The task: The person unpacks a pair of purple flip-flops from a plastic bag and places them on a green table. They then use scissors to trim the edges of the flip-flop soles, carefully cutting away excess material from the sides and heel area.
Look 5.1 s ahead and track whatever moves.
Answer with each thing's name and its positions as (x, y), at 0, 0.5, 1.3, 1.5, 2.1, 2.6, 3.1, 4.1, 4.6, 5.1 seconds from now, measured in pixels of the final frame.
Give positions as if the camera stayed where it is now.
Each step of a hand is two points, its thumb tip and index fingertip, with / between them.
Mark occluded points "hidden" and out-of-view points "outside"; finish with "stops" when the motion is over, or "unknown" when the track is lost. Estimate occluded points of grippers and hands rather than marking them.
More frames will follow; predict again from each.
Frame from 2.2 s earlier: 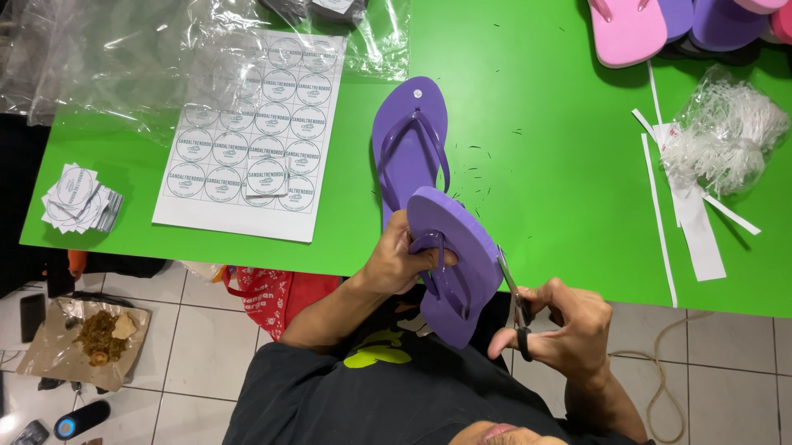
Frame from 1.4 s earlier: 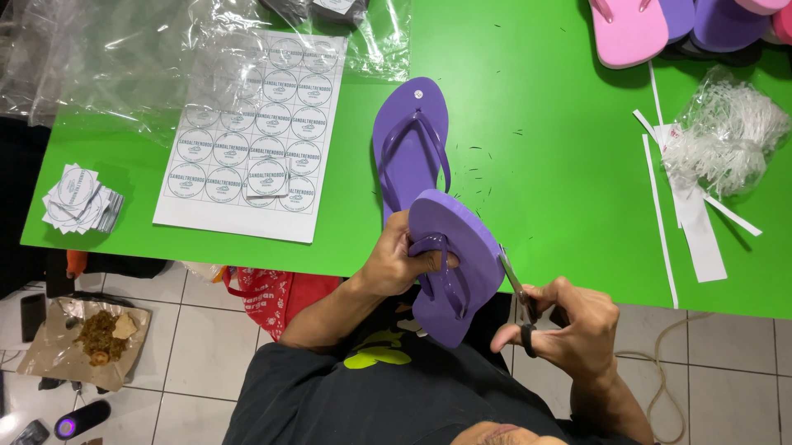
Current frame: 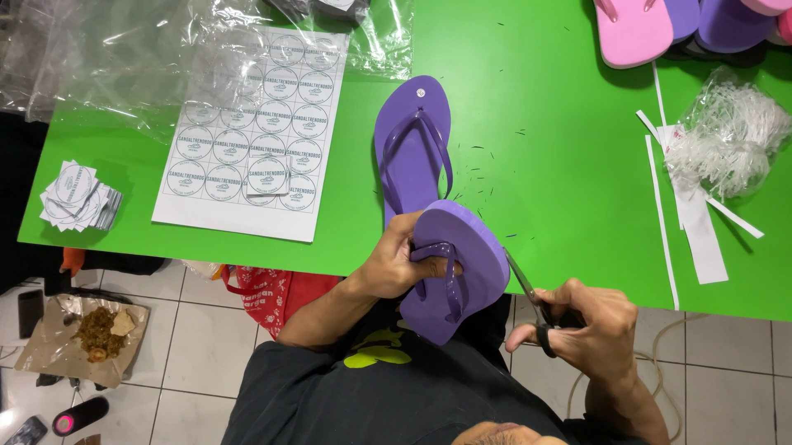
purple flip-flop: (455, 267) (453, 268) (456, 270) (456, 269) (459, 279) (461, 278) (461, 279) (458, 286) (455, 287) (465, 289)
black-handled scissors: (536, 303) (539, 304) (543, 300) (545, 298) (551, 304) (557, 303) (554, 303) (566, 301) (563, 300) (559, 285)
left hand: (455, 270)/(459, 238) (455, 271)/(458, 246) (460, 274)/(461, 246) (460, 271)/(461, 247) (464, 283)/(474, 245) (466, 283)/(477, 244) (466, 283)/(476, 244) (469, 293)/(464, 271) (466, 298)/(460, 276) (475, 299)/(477, 274)
right hand: (505, 339)/(548, 306) (508, 344)/(554, 311) (516, 340)/(557, 306) (516, 354)/(557, 303) (525, 355)/(564, 308) (536, 360)/(574, 312) (527, 356)/(569, 310) (542, 359)/(584, 311) (539, 352)/(583, 311) (528, 314)/(544, 276)

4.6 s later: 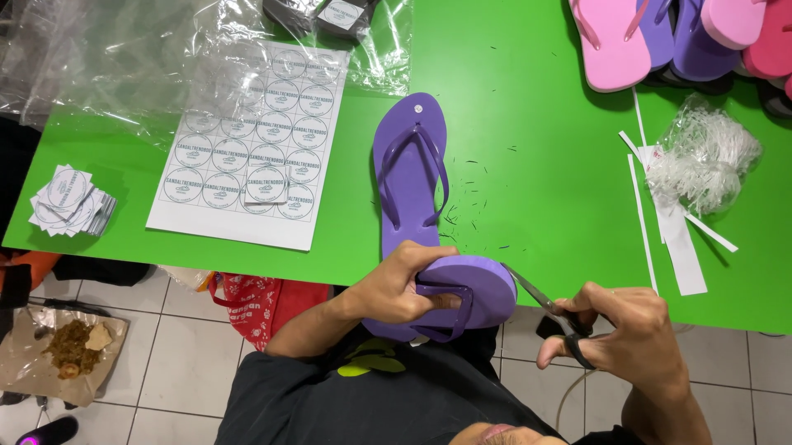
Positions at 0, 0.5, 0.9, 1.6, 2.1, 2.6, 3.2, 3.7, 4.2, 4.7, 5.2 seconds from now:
purple flip-flop: (454, 297) (464, 298) (476, 293) (503, 184) (451, 148) (444, 146) (443, 150) (439, 137) (419, 144) (416, 145) (411, 139)
black-handled scissors: (557, 310) (553, 295) (615, 273) (648, 286) (543, 275) (531, 283) (523, 288) (501, 297) (490, 289) stops
left hand: (465, 307)/(459, 286) (474, 307)/(476, 283) (440, 318)/(462, 275) (460, 247)/(371, 208) (473, 234)/(472, 203) (475, 245)/(481, 198) (476, 250)/(478, 213) (460, 228)/(471, 202) (454, 222)/(456, 198) (454, 223)/(454, 194) (453, 226)/(447, 192)
right hand: (534, 362)/(575, 321) (523, 323)/(538, 286) (556, 298)/(560, 279) (596, 271)/(607, 265) (489, 283)/(509, 271) (487, 303)/(514, 277) (483, 305)/(513, 287) (466, 315)/(499, 297) (457, 303)/(493, 294) (455, 303)/(494, 293) (463, 303)/(501, 293)

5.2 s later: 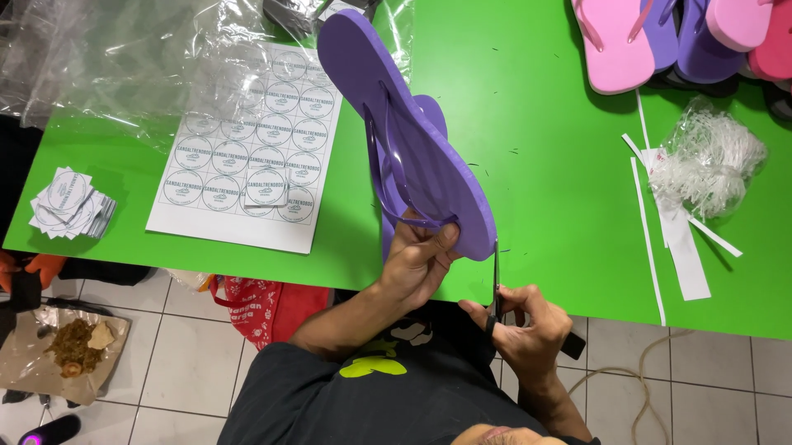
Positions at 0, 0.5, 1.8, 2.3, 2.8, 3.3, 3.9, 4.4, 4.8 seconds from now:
black-handled scissors: (496, 295) (497, 296) (517, 290) (511, 290) (510, 292) (510, 289) (512, 289) (514, 290) (517, 284)
left hand: (454, 230)/(449, 195) (455, 230)/(446, 194) (456, 234)/(441, 187) (457, 240)/(447, 196) (458, 242)/(447, 193) (456, 240)/(444, 197) (460, 244)/(446, 193) stops
right hand: (464, 308)/(503, 297) (464, 315)/(504, 293) (479, 315)/(520, 289) (478, 316)/(518, 296) (477, 324)/(517, 296) (476, 330)/(516, 291) (479, 319)/(518, 294) (482, 325)/(519, 291) (482, 323)/(522, 288)

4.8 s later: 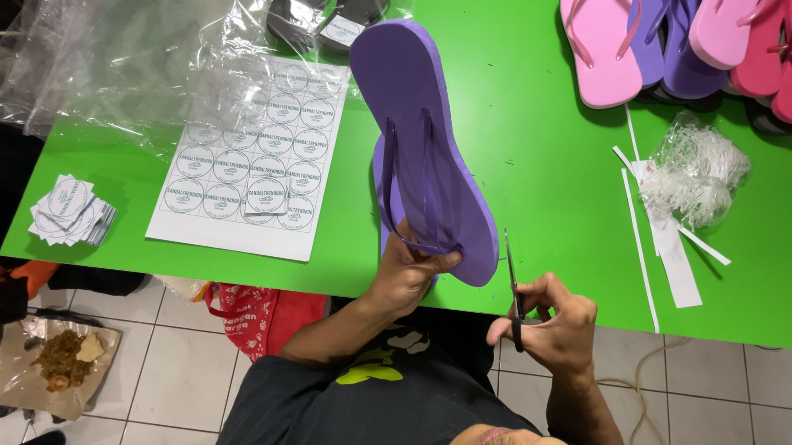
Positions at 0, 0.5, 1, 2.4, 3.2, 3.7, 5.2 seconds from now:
purple flip-flop: (421, 156) (422, 155) (427, 161) (440, 169) (445, 169) (452, 175) (411, 238)
black-handled scissors: (515, 292) (511, 287) (512, 290) (522, 293) (525, 293) (526, 292) (523, 312)
left hand: (461, 256)/(450, 211) (461, 259)/(449, 213) (462, 262)/(454, 221) (465, 272)/(455, 230) (466, 272)/(457, 232) (467, 275)/(459, 232) (432, 263)/(425, 239)
right hand: (480, 330)/(519, 295) (480, 321)/(519, 293) (479, 327)/(518, 296) (490, 329)/(527, 295) (491, 327)/(530, 293) (493, 327)/(532, 295) (488, 351)/(521, 305)

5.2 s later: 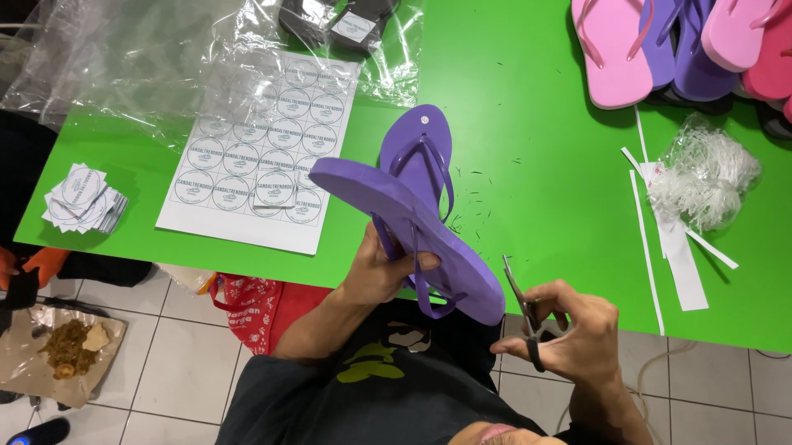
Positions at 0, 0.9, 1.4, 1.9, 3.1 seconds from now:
purple flip-flop: (417, 235) (421, 228) (427, 207) stops
left hand: (438, 260)/(431, 237) (443, 253)/(441, 243) (438, 230)/(438, 172) (437, 226)/(426, 161) (445, 228)/(434, 166)
right hand: (491, 349)/(525, 305) (506, 356)/(547, 321) (481, 338)/(534, 321) (483, 333)/(540, 329) (486, 351)/(532, 312)

